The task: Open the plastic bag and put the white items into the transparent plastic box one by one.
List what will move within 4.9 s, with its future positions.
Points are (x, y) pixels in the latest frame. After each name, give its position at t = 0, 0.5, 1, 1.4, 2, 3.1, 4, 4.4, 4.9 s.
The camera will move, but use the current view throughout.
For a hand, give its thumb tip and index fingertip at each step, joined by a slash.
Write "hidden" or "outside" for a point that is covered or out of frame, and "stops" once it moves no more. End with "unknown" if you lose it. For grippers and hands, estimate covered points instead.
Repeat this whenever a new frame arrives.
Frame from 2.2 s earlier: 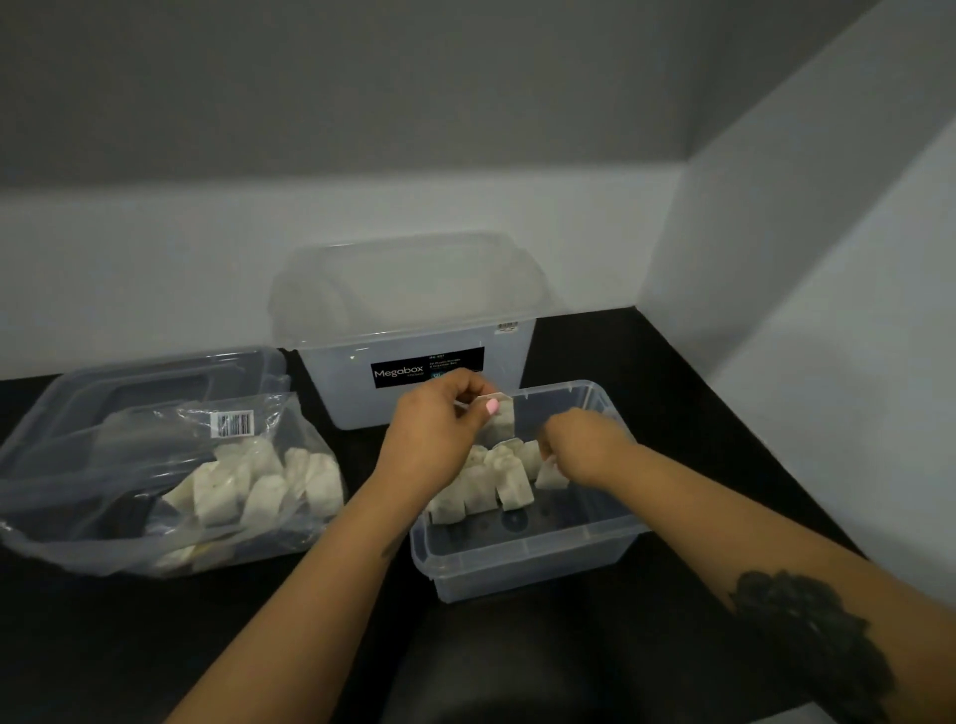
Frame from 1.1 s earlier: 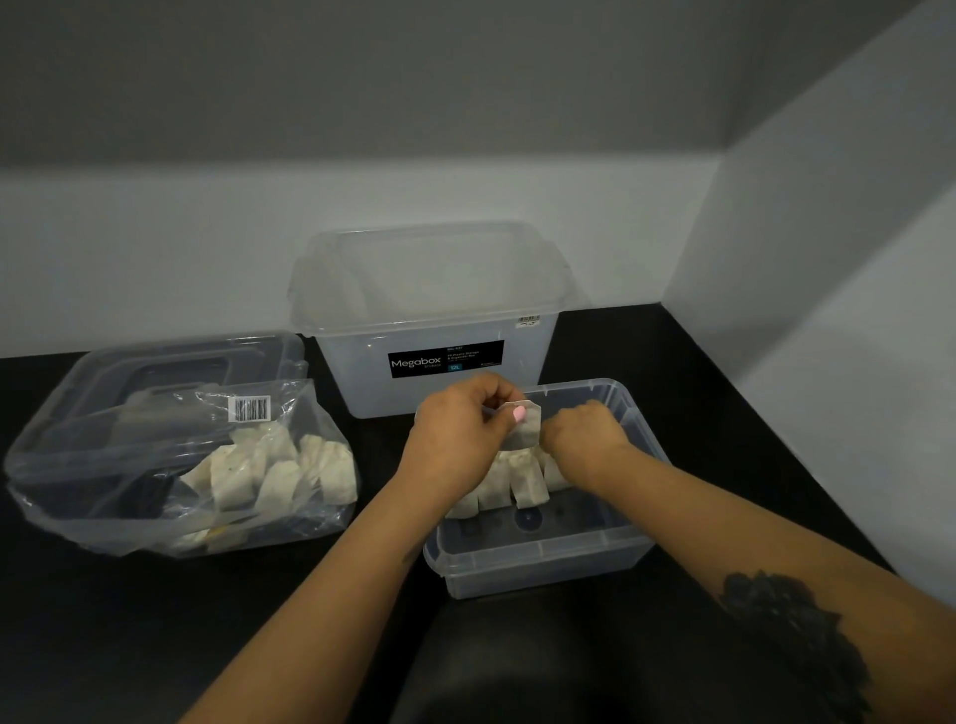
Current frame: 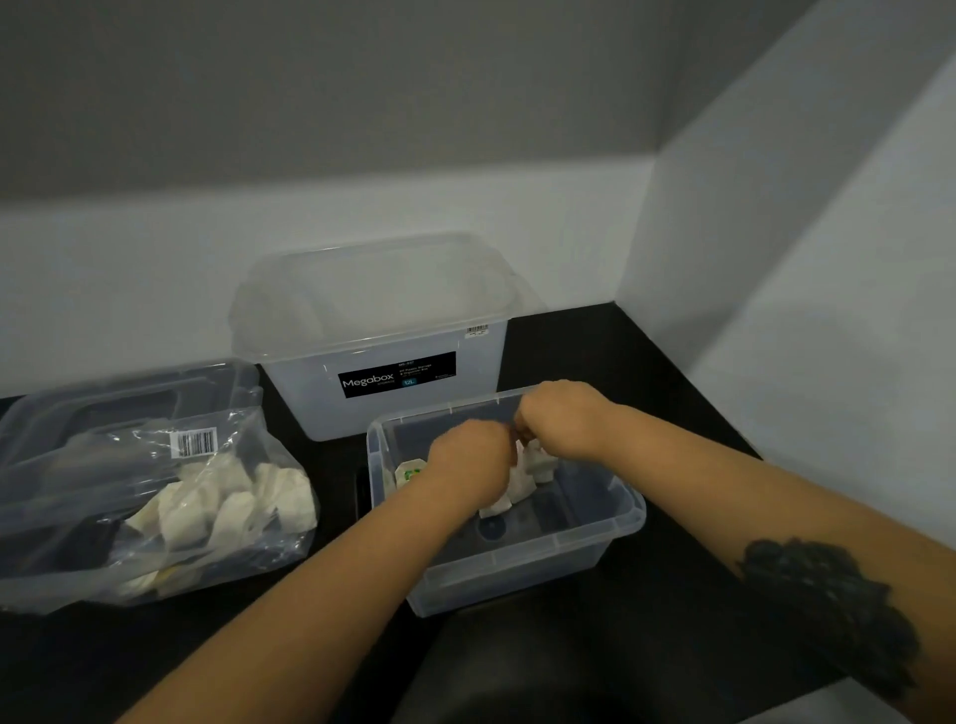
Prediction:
clear plastic bag with barcode: (167, 505) (167, 505) (167, 505) (167, 505) (167, 505) (195, 506) (204, 509) (233, 505) (251, 509)
white tea bag: (521, 460) (528, 479) (537, 482) (541, 479) stops
white tea bag: hidden hidden hidden hidden hidden hidden (213, 480) (134, 487) (75, 493)
left hand: (498, 469)/(505, 454) (502, 507)/(532, 488) (519, 506)/(544, 495) (515, 502)/(550, 487) (531, 468)/(554, 449) (172, 514)/(211, 501) (169, 511)/(182, 497) (77, 501)/(107, 466) (34, 486)/(72, 457)
right hand: (540, 430)/(525, 434) (538, 449)/(531, 452) (534, 459)/(531, 454) (535, 453)/(529, 446) (502, 397)/(511, 397) (186, 479)/(167, 501) (223, 464)/(209, 471) (215, 492)/(221, 487) (177, 517)/(194, 483)

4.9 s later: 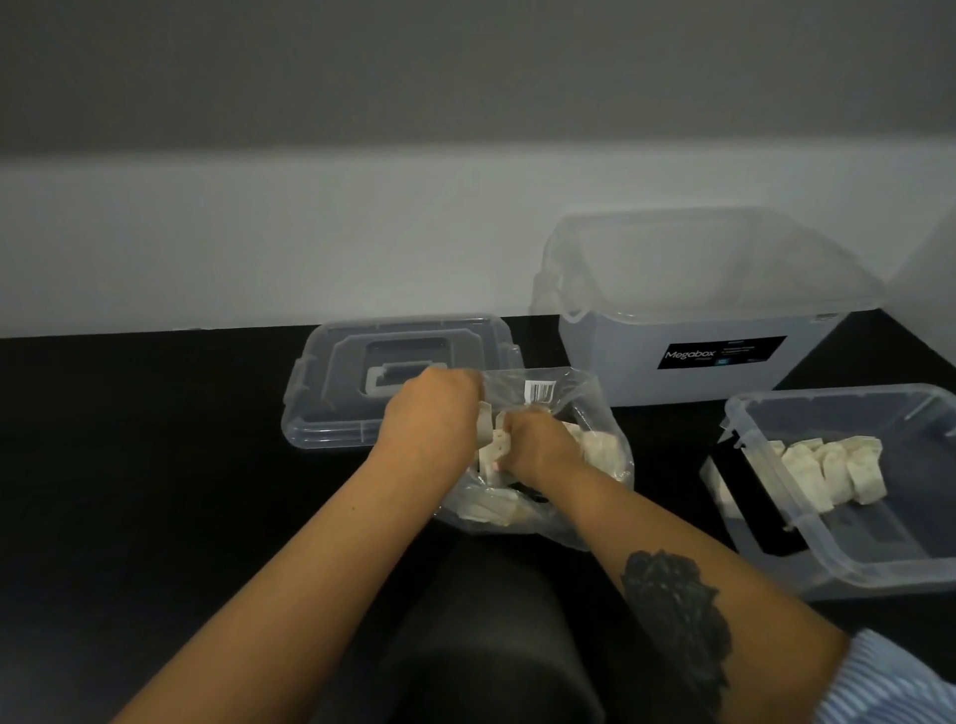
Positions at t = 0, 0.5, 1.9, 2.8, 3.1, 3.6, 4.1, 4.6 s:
clear plastic bag with barcode: (530, 460) (526, 453) (445, 444) stops
white tea bag: (484, 422) (480, 409) (820, 392) (859, 447) (855, 461) (866, 474) (846, 491) (841, 493)
white tea bag: (496, 455) (501, 447) (904, 453) (874, 496) (880, 496) stops
left hand: (461, 410)/(471, 389) (458, 387)/(469, 372) (835, 354)/(845, 348) (881, 417)/(880, 407) (866, 435)/(864, 414) (863, 443)/(862, 425) (846, 509)/(840, 505) (839, 515)/(835, 491)
right hand: (497, 457)/(501, 428) (502, 440)/(512, 418) (928, 436)/(911, 422) (889, 461)/(856, 448) (901, 452)/(863, 444) (893, 459)/(892, 442) (877, 473)/(853, 462) (875, 447)/(848, 439)

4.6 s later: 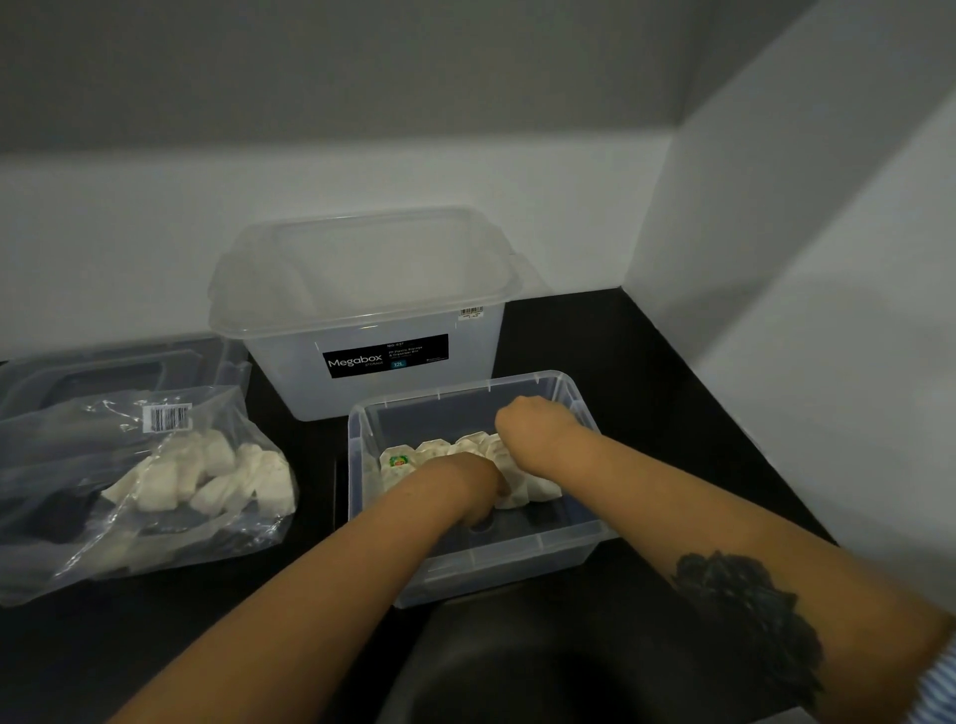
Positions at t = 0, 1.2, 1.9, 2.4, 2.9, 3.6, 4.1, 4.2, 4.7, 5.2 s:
clear plastic bag with barcode: (137, 487) (137, 487) (137, 487) (220, 474) (196, 476) (130, 482) (105, 486) stops
white tea bag: hidden hidden hidden (149, 470) (143, 468) (86, 445) (23, 420) (15, 414) (168, 387) (392, 399)
white tea bag: hidden hidden hidden hidden hidden hidden (19, 373) (11, 366) (243, 372) (459, 446)
left hand: (479, 510)/(504, 483) (185, 318)/(209, 366) (80, 501)/(140, 463) (129, 495)/(132, 488) (122, 497)/(136, 485) (93, 462)/(125, 439) (68, 394)/(73, 391) (71, 375)/(69, 380) (220, 353)/(209, 361) (409, 371)/(402, 374)
right hand: (521, 437)/(511, 431) (318, 349)/(328, 347) (147, 480)/(160, 489) (211, 471)/(213, 447) (167, 460)/(196, 440) (148, 421)/(149, 432) (116, 369)/(87, 365) (111, 356)/(95, 353) (277, 338)/(303, 338) (473, 429)/(463, 429)

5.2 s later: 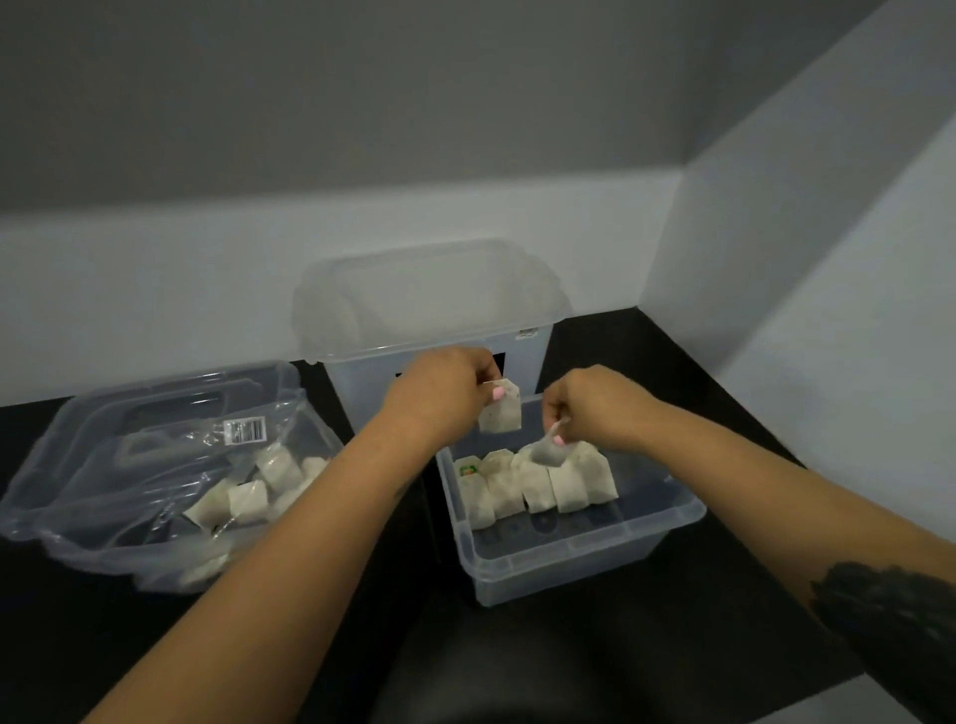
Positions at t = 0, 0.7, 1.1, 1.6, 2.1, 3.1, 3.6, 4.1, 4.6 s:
white tea bag: (500, 408) (513, 427) (517, 425) (531, 450) (527, 506) (520, 508) (527, 506) (527, 506) hidden
white tea bag: (550, 448) (551, 499) (547, 498) (562, 503) (562, 503) (562, 503) (562, 503) (562, 503) hidden
left hand: (504, 384)/(497, 387) (499, 405)/(493, 408) (505, 410)/(499, 407) (523, 436)/(508, 421) (510, 432)/(499, 403) (510, 431)/(494, 396) (481, 400)/(470, 382) (366, 382)/(363, 370) (197, 484)/(233, 483)
right hand: (553, 435)/(546, 435) (536, 466)/(529, 470) (526, 460)/(513, 459) (531, 469)/(509, 418) (520, 501)/(509, 487) (519, 479)/(512, 460) (506, 455)/(524, 448) (430, 403)/(466, 411) (266, 439)/(241, 454)

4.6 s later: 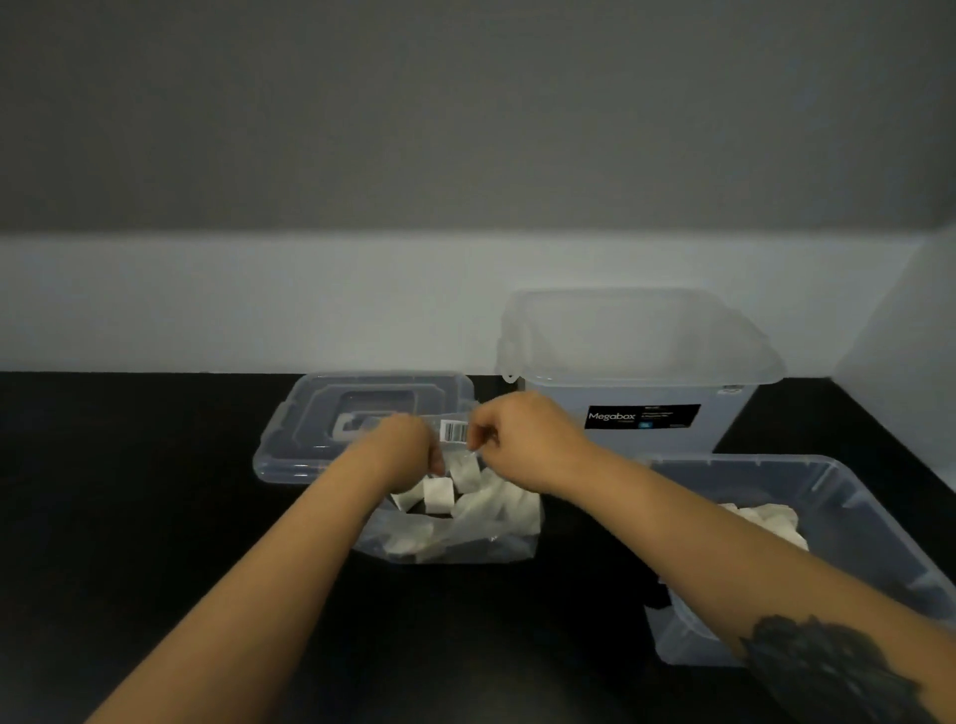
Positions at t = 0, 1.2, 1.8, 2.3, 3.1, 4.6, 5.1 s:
white tea bag: hidden (405, 444) (387, 435) (397, 400) (595, 387) (695, 448) (723, 487)
white tea bag: hidden hidden (439, 480) (429, 453) (665, 411) (653, 562) (686, 554)
left hand: (420, 461)/(442, 467) (384, 445)/(392, 434) (381, 425)/(394, 419) (403, 391)/(407, 386) (592, 361)/(594, 367) (669, 418)/(664, 420) (710, 463)/(705, 460)
right hand: (492, 437)/(470, 445) (460, 478)/(474, 460) (455, 472)/(456, 464) (445, 437)/(433, 425) (700, 395)/(666, 390) (652, 521)/(637, 510) (704, 505)/(697, 471)

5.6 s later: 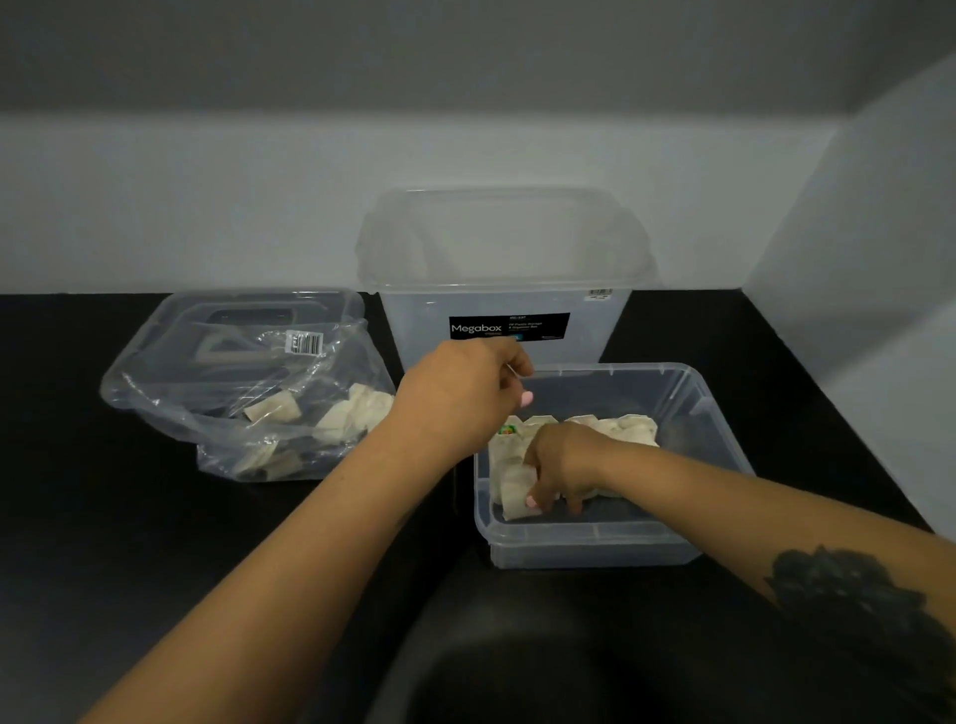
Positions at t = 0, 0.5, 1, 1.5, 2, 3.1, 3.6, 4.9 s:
clear plastic bag with barcode: (269, 403) (269, 403) (269, 403) (269, 403) (269, 403) (285, 401) (274, 411) (315, 417)
white tea bag: hidden hidden hidden hidden hidden (353, 409) (277, 363) (233, 351)
left hand: (531, 386)/(528, 362) (519, 383)/(516, 361) (519, 382)/(517, 363) (496, 362)/(507, 352) (290, 311)/(313, 304) (331, 411)/(333, 400) (256, 362)/(254, 355) (227, 329)/(224, 339)
right hand: (525, 503)/(527, 483) (516, 485)/(524, 453) (501, 479)/(527, 448) (539, 437)/(560, 451) (419, 329)/(447, 342) (338, 369)/(337, 378) (303, 360)/(310, 363) (338, 418)/(341, 405)

